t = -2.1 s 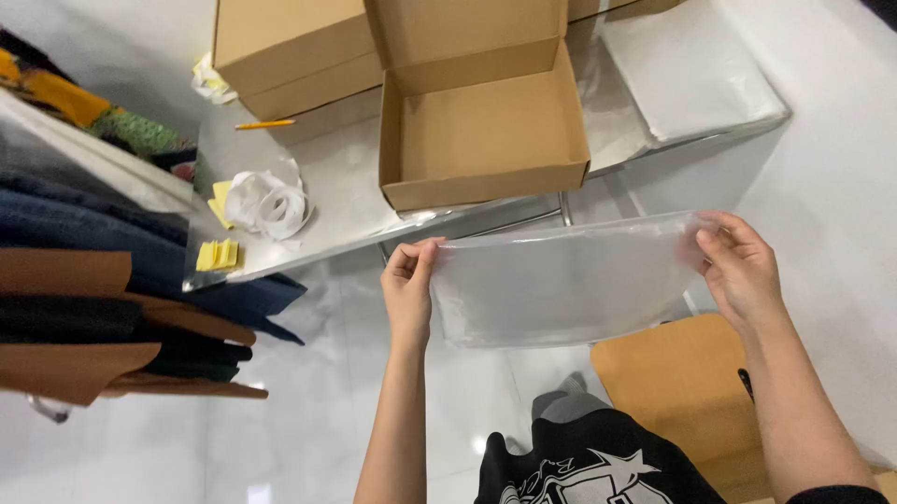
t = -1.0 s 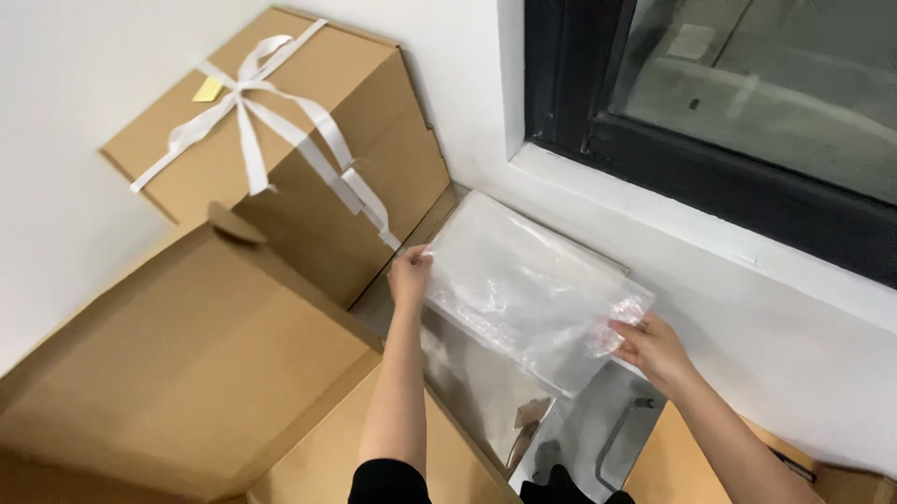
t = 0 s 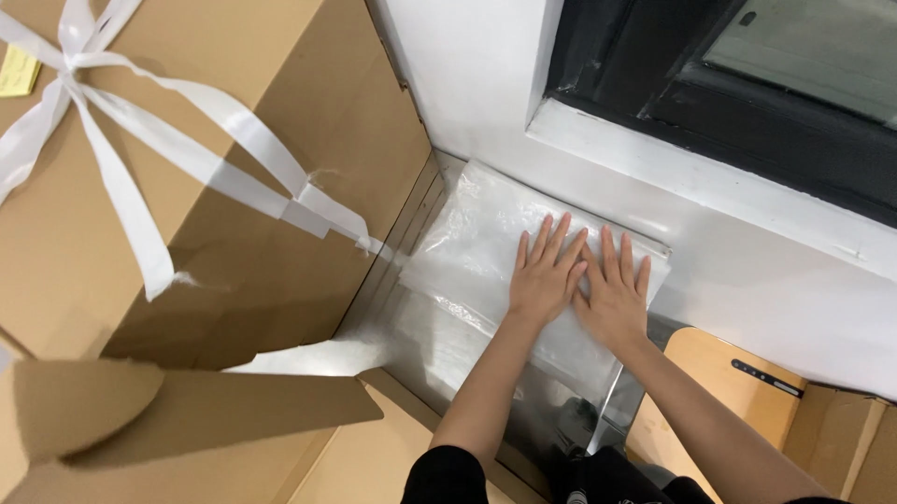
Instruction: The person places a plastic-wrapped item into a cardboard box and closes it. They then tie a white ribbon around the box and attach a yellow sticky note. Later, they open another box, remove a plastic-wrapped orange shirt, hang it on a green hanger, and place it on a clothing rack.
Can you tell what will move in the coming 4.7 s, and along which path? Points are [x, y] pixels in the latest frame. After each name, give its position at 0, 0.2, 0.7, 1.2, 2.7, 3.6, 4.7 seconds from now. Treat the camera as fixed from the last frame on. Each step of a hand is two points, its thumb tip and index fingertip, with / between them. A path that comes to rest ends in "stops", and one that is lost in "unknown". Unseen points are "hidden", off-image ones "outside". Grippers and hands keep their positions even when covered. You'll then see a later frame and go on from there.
clear plastic bag: [530, 277] [530, 272] [533, 264] [530, 262] [532, 269] [539, 294] [556, 366]
left hand: [585, 265]/[586, 231] [566, 253]/[570, 225] [538, 236]/[524, 199] [516, 230]/[511, 198] [518, 229]/[510, 196] [471, 316]/[459, 286] outside
right hand: [572, 287]/[579, 242] [560, 286]/[578, 243] [558, 282]/[576, 242] [558, 280]/[574, 240] [545, 358]/[577, 281] [559, 370]/[592, 295] [390, 487]/[360, 490]

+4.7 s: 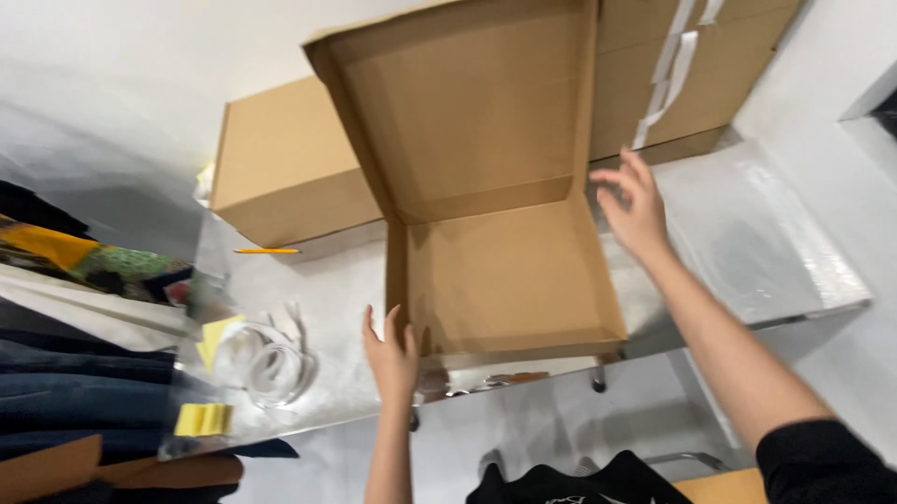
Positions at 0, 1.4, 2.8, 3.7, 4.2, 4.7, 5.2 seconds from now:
plain cardboard mailer box: [491, 238] [516, 262] [508, 288] [511, 216] [504, 202] stops
left hand: [408, 328]/[398, 306] [356, 323]/[373, 309] [384, 330]/[379, 315] [341, 209]/[328, 205] [355, 199]/[334, 188] [348, 200]/[331, 192] [340, 199]/[316, 171]
right hand: [602, 193]/[595, 175] [612, 357]/[612, 354] [556, 345]/[590, 331] [624, 204]/[654, 181] [628, 191]/[655, 167] [627, 193]/[660, 168] [632, 202]/[685, 158]

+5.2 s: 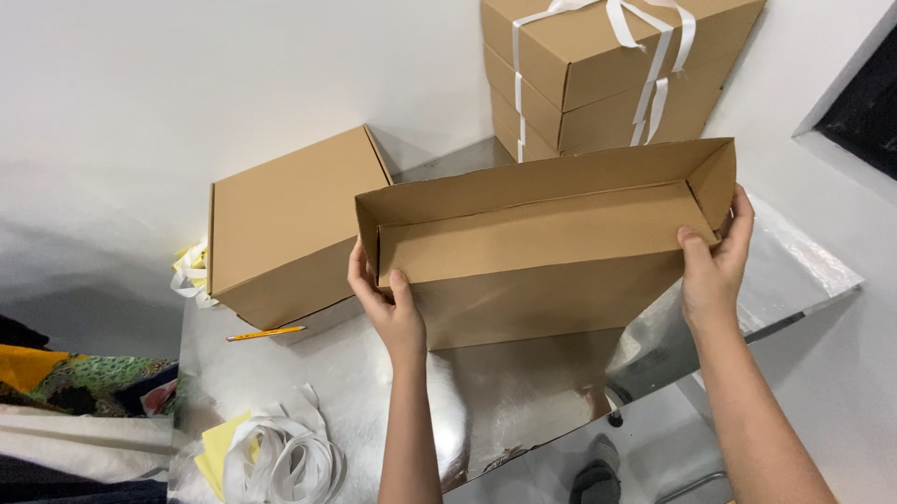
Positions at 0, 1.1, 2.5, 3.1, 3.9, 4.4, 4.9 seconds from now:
plain cardboard mailer box: [544, 255] [533, 268] [337, 237] [290, 186] [283, 193] stops
left hand: [393, 271]/[359, 245] [405, 278]/[386, 241] [186, 344]/[161, 326] [294, 276]/[275, 262] [390, 377]/[380, 358] [394, 400]/[388, 378] [400, 408]/[392, 383]
right hand: [686, 233]/[730, 187] [692, 211]/[691, 190] [458, 254]/[466, 201] [401, 223]/[399, 209] [472, 340]/[467, 323] [501, 390]/[498, 366] [524, 392]/[531, 357]

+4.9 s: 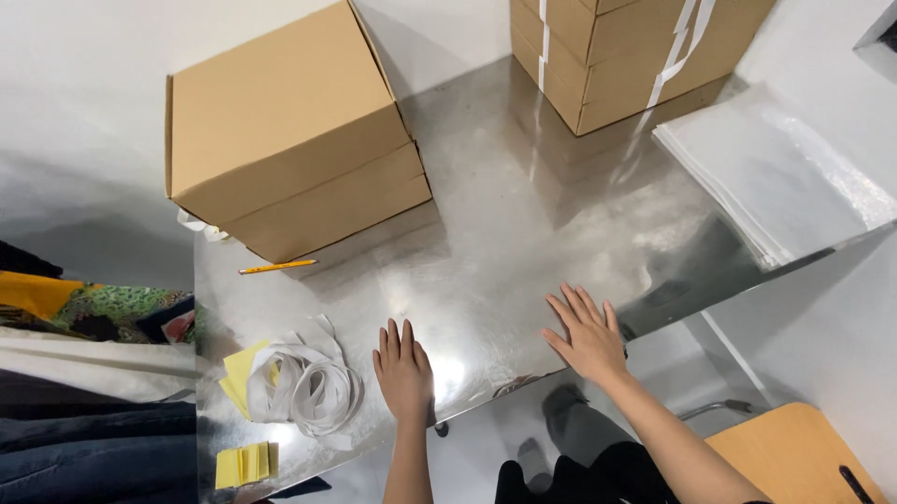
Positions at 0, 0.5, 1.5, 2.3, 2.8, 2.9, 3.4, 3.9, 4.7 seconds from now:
cardboard box with white ribbon: outside outside outside outside outside [622, 40] [565, 283] [510, 309] [506, 305]
white ribbon: outside outside outside outside outside [581, 8] [526, 256] [491, 281] [495, 294]
yellow sticky note: hidden hidden outside outside outside outside [500, 250] [455, 267] [450, 266]
left hand: [414, 344]/[407, 320] [464, 300]/[462, 273] outside/[579, 14] [564, 8]/[550, 16] [515, 37]/[476, 78] [490, 82]/[456, 122] [439, 316]/[423, 327] [417, 347]/[385, 332] [421, 350]/[383, 334]
right hand: [542, 330]/[549, 296] [604, 248]/[595, 228] outside outside outside/[746, 4] [745, 31]/[731, 49] [659, 273]/[670, 280] [612, 343]/[617, 363] [457, 272]/[470, 266]

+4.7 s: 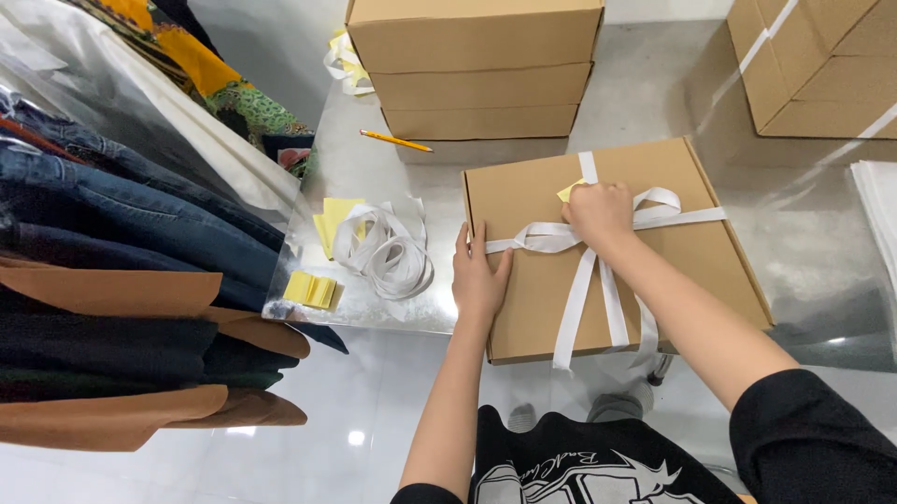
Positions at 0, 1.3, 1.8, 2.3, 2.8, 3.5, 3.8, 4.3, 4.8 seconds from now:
yellow sticky note: [569, 192] [570, 198] [587, 207] [569, 194] [583, 162] [601, 166] [608, 184] [599, 190] [582, 172]
left hand: [510, 253]/[481, 224] [563, 207]/[567, 190] [575, 213]/[577, 191] [558, 200]/[549, 211] [576, 189]/[572, 175] [594, 197]/[586, 180] [606, 206]/[600, 185] [599, 209]/[596, 185] [564, 186]/[544, 164]
right hand: [567, 204]/[582, 204] [572, 200]/[559, 183] [596, 189]/[574, 187] [596, 189]/[583, 174] [579, 194]/[572, 178] [600, 185]/[592, 179] [607, 198]/[604, 179] [601, 207]/[600, 196] [609, 175]/[601, 177]

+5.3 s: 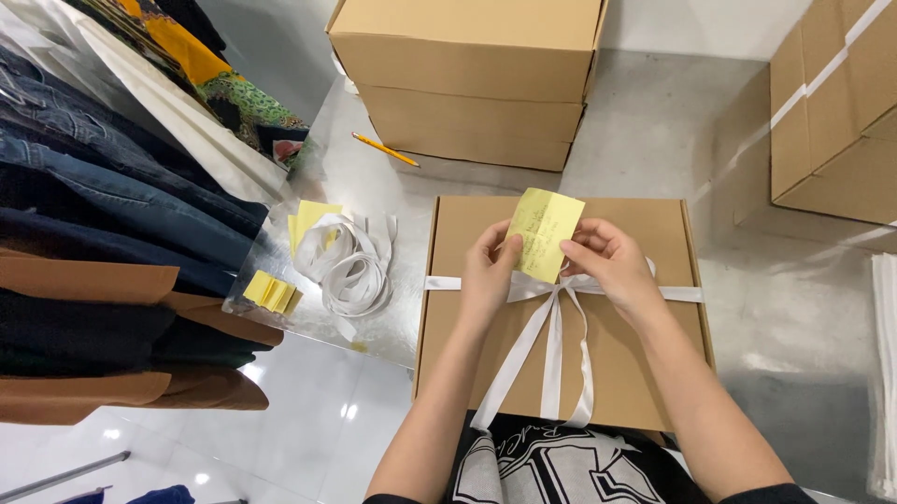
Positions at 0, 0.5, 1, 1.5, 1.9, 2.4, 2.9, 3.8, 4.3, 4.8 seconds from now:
white ribbon: [561, 284] [561, 284] [561, 284] [561, 284] [561, 284] [561, 284] [569, 290] [564, 309] [557, 319] [553, 304]
yellow sticky note: [544, 234] [510, 240] [412, 204] [339, 97] [351, 57] hidden hidden hidden hidden hidden
left hand: [520, 236]/[519, 218] [503, 248]/[503, 233] [411, 205]/[416, 201] [336, 106]/[333, 93] [350, 56]/[352, 59] [380, 151]/[389, 144] [529, 352]/[544, 312] [508, 438]/[511, 423] outside outside
right hand: [562, 245]/[563, 228] [520, 246]/[530, 207] [425, 199]/[409, 190] [405, 200]/[410, 179] [406, 218]/[410, 207] [502, 233]/[502, 225] [575, 326]/[595, 322] [581, 355]/[601, 359] [582, 384]/[603, 387] [584, 413]/[596, 418]

